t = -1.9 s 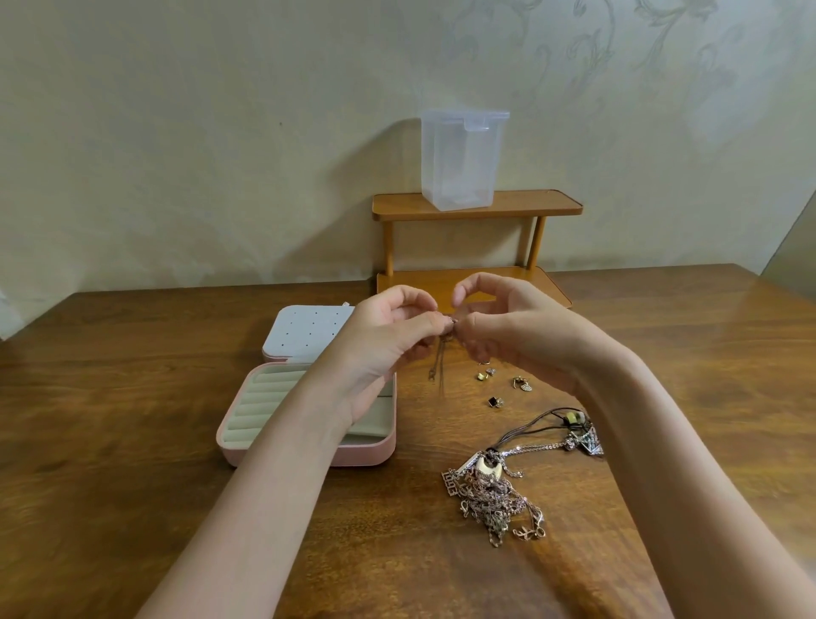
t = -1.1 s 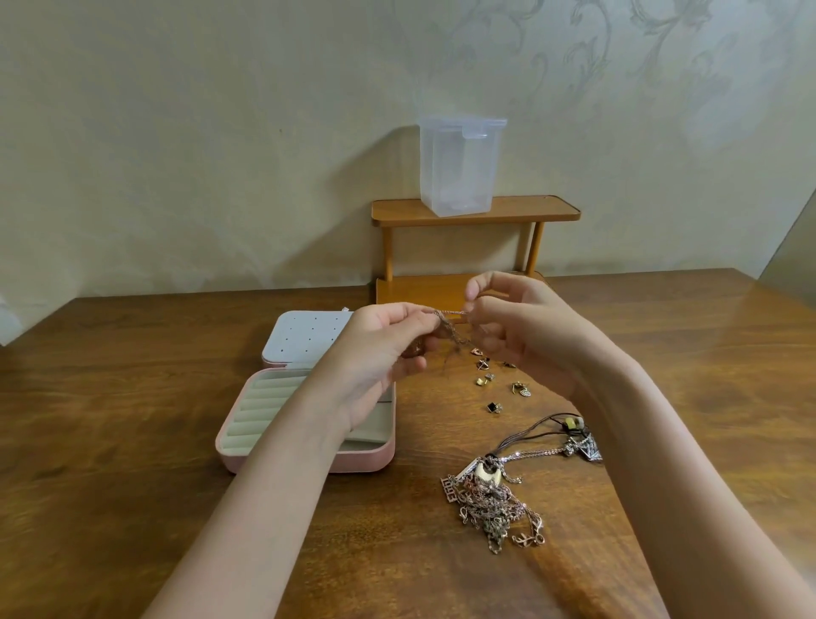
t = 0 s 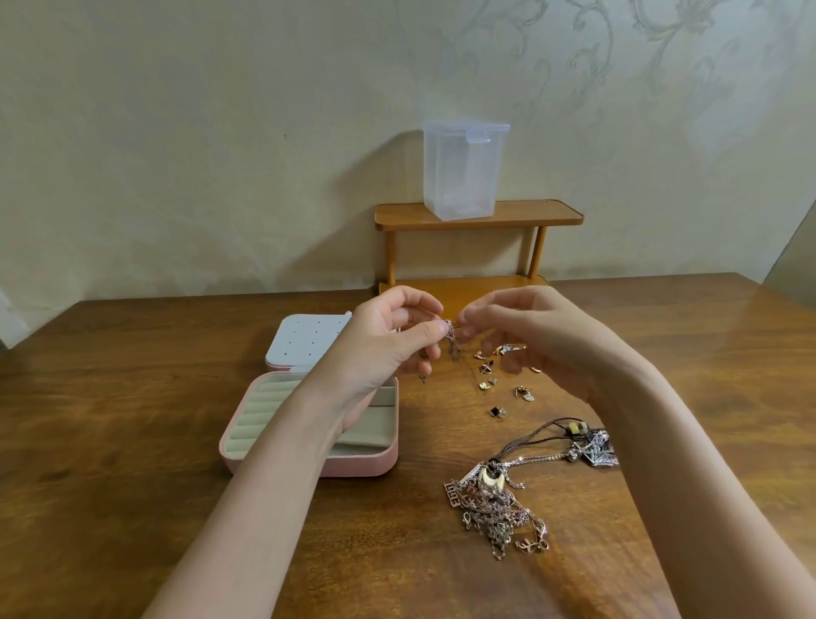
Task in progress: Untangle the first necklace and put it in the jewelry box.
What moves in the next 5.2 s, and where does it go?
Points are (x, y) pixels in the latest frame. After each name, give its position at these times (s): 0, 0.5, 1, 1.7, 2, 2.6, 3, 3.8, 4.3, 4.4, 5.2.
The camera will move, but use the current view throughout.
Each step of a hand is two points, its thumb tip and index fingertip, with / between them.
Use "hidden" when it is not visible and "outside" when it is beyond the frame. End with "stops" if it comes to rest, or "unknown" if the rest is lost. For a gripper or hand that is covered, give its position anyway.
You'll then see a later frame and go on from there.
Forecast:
thin silver chain necklace: (453, 338) (450, 342) (457, 352) (441, 334) (457, 347) (467, 353) (449, 340) (471, 340) (461, 343) (459, 344) (464, 366)
left hand: (451, 324)/(449, 311) (447, 328)/(448, 313) (450, 344)/(460, 341) (437, 327)/(441, 319) (451, 354)/(457, 347) (465, 354)/(465, 350) (442, 326)/(447, 336) (455, 334)/(459, 334) (456, 335)/(457, 339) (455, 333)/(458, 338) (466, 341)/(458, 354)
right hand: (459, 316)/(453, 328) (444, 331)/(453, 346) (458, 320)/(454, 337) (454, 328)/(451, 309) (455, 321)/(453, 293) (458, 322)/(455, 301) (454, 324)/(448, 329) (467, 321)/(468, 331) (463, 317)/(466, 327) (460, 317)/(465, 324) (460, 351)/(457, 376)

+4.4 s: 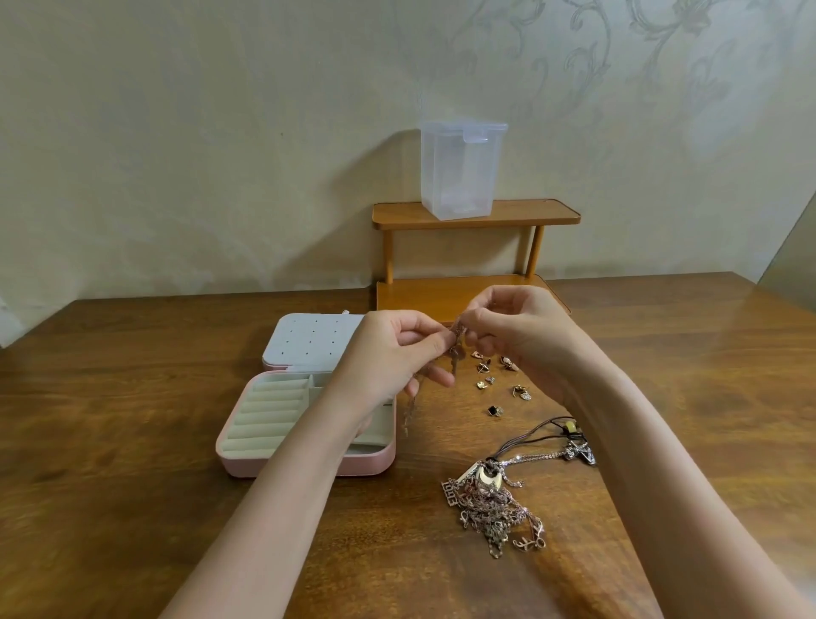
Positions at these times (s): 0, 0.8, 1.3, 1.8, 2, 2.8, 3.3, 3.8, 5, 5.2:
thin silver chain necklace: (456, 343) (462, 365) (459, 346) (454, 342) (449, 347) (460, 342) (456, 342) (454, 342) (428, 325) (430, 313)
left hand: (452, 332)/(455, 337) (463, 340)/(456, 353) (446, 328)/(456, 347) (453, 334)/(454, 351) (452, 349)/(451, 348) (453, 344)/(457, 331) (449, 338)/(451, 339) (461, 345)/(460, 332) (418, 289)/(422, 296) (411, 287)/(417, 293)
right hand: (457, 316)/(462, 323) (457, 350)/(455, 375) (459, 324)/(473, 347) (450, 332)/(455, 341) (449, 339)/(453, 345) (457, 327)/(452, 318) (454, 333)/(453, 314) (450, 333)/(448, 319) (434, 339)/(428, 361) (440, 341)/(437, 357)

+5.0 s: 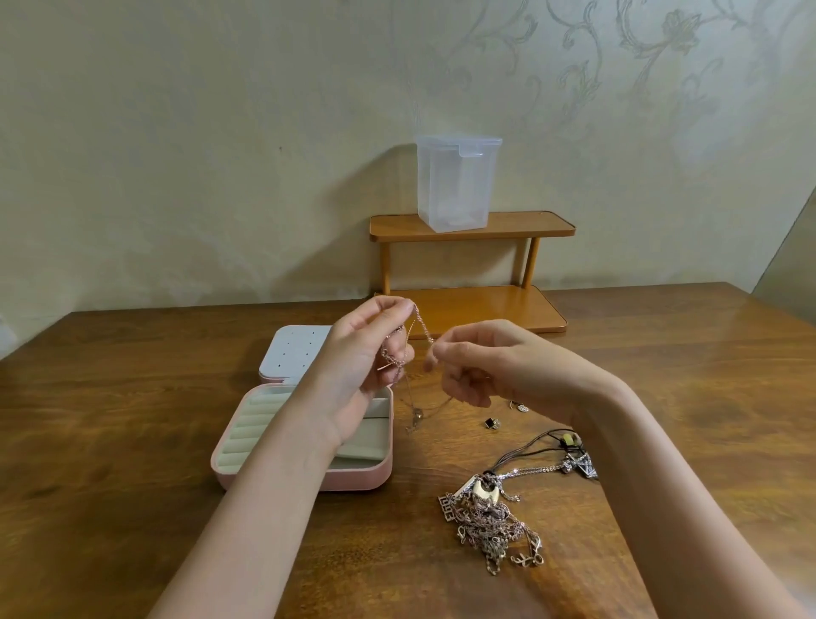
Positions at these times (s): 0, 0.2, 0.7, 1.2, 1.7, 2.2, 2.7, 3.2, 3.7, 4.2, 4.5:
thin silver chain necklace: (425, 338) (426, 327) (435, 335) (436, 340) (419, 354) (427, 350) (426, 354) (461, 411) (452, 412) (434, 390) (451, 373)
left hand: (414, 303)/(418, 310) (407, 301)/(413, 307) (431, 346)/(430, 305) (413, 346)/(423, 344) (371, 311)/(374, 302) (388, 278)/(399, 264) (409, 238)/(423, 215) (439, 358)/(454, 352) (461, 371)/(460, 370) (440, 346)/(441, 343) (427, 369)/(429, 368)
right hand: (430, 353)/(425, 374) (437, 355)/(433, 370) (443, 345)/(448, 350) (452, 339)/(454, 348) (450, 378)/(455, 382) (428, 386)/(423, 387) (422, 419)/(403, 419) (451, 377)/(454, 367) (445, 352)/(449, 344) (440, 333)/(439, 342) (464, 305)/(467, 313)

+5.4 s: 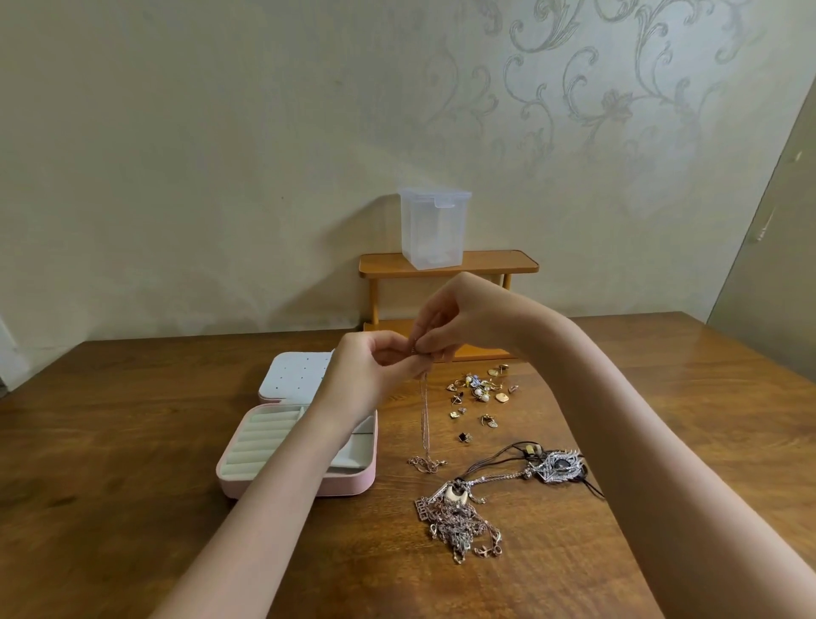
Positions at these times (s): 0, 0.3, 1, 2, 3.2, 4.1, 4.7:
thin silver chain necklace: (425, 411) (421, 400) (423, 319) (384, 359) (385, 347) (396, 337) (398, 323)
left hand: (433, 355)/(432, 352) (417, 333)/(427, 340) (400, 367)/(412, 378) (308, 338)/(306, 337) (309, 375)/(311, 371) (412, 277)/(433, 283) (367, 356)/(379, 358)
right hand: (415, 347)/(409, 347) (409, 323)/(403, 327) (422, 249)/(438, 247) (444, 364)/(444, 370) (462, 314)/(464, 318) (387, 264)/(396, 270) (426, 289)/(427, 290)

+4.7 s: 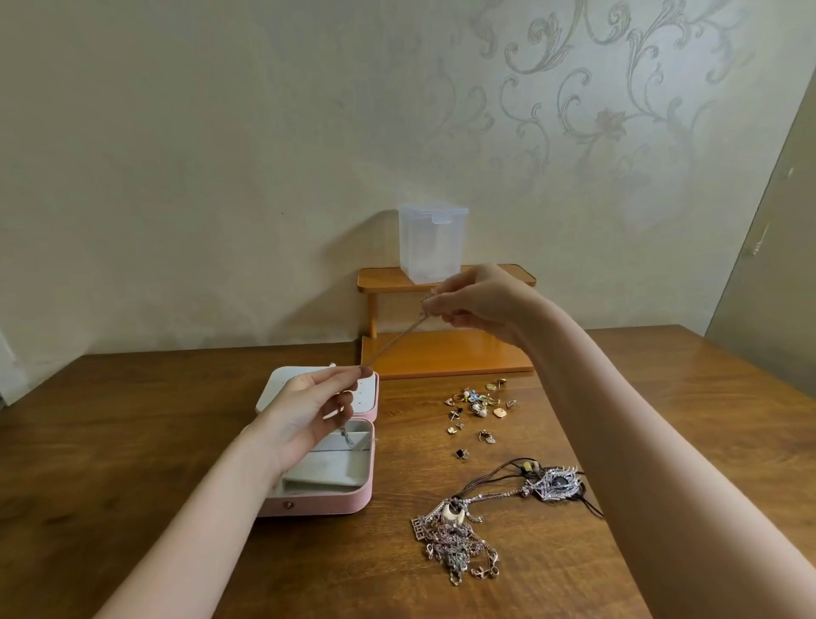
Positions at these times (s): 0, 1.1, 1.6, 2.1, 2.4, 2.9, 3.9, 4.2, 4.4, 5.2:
thin silver chain necklace: (395, 340) (406, 357) (394, 334) (390, 333) (402, 344) (379, 384) (412, 372) (413, 373) (417, 380) (390, 377)
pink jewelry box: (306, 444) (306, 444) (306, 444) (306, 444) (306, 444) (306, 444) (309, 447) (309, 460) (308, 467) (325, 465)
left hand: (364, 373)/(376, 375) (403, 330)/(408, 328) (406, 336)/(408, 329) (399, 334)/(402, 328) (388, 351)/(400, 365) (344, 310)/(348, 340) (328, 364)/(328, 364) (337, 357)/(332, 364) (355, 359)/(342, 371) (282, 428)/(258, 439)
right hand: (423, 306)/(424, 308) (407, 305)/(401, 314) (397, 325)/(393, 318) (403, 304)/(399, 315) (434, 314)/(437, 323) (419, 436)/(425, 436) (390, 301)/(369, 316) (389, 311)/(372, 321) (392, 315)/(375, 326) (352, 301)/(335, 311)

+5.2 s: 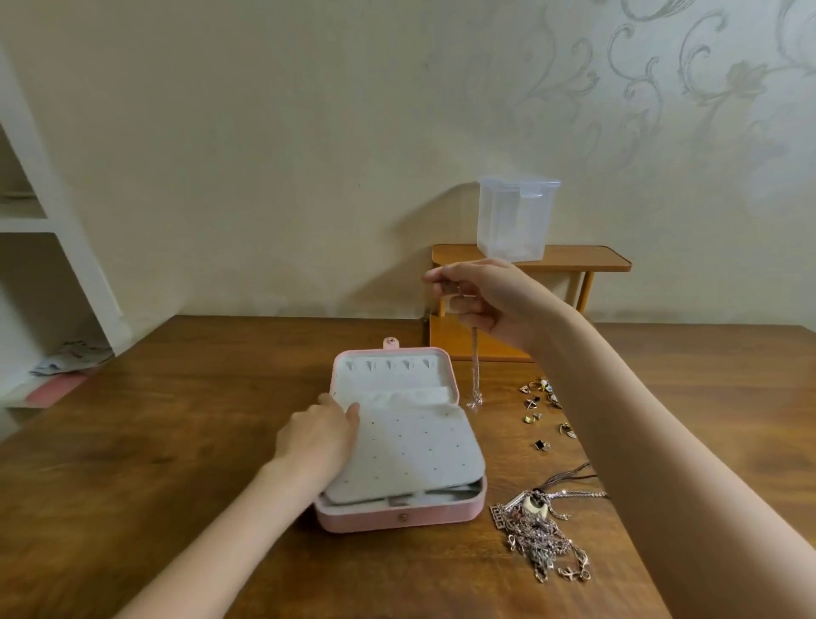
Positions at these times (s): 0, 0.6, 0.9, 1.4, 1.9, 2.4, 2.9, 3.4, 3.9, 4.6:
thin silver chain necklace: (476, 357) (421, 334) (395, 331) (387, 335) (379, 333) (388, 379) (377, 365) (378, 357) (376, 356) (387, 361)
pink jewelry box: (399, 440) (417, 437) (423, 433) (429, 445) stops
left hand: (358, 399)/(333, 407) (360, 372)/(355, 353) (360, 378)/(382, 371) (368, 387)/(376, 387) (387, 352)/(367, 342) (371, 351)/(361, 351) (372, 353)/(359, 350) (379, 357)/(362, 350) (373, 345)/(361, 349) (385, 368)/(359, 345)
right hand: (440, 275)/(422, 285) (383, 236)/(370, 243) (376, 227)/(362, 236) (362, 243)/(346, 249) (367, 273)/(351, 282) (410, 379)/(415, 390) (380, 371)/(384, 379) (395, 340)/(388, 347) (374, 317)/(387, 318) (403, 366)/(405, 371)

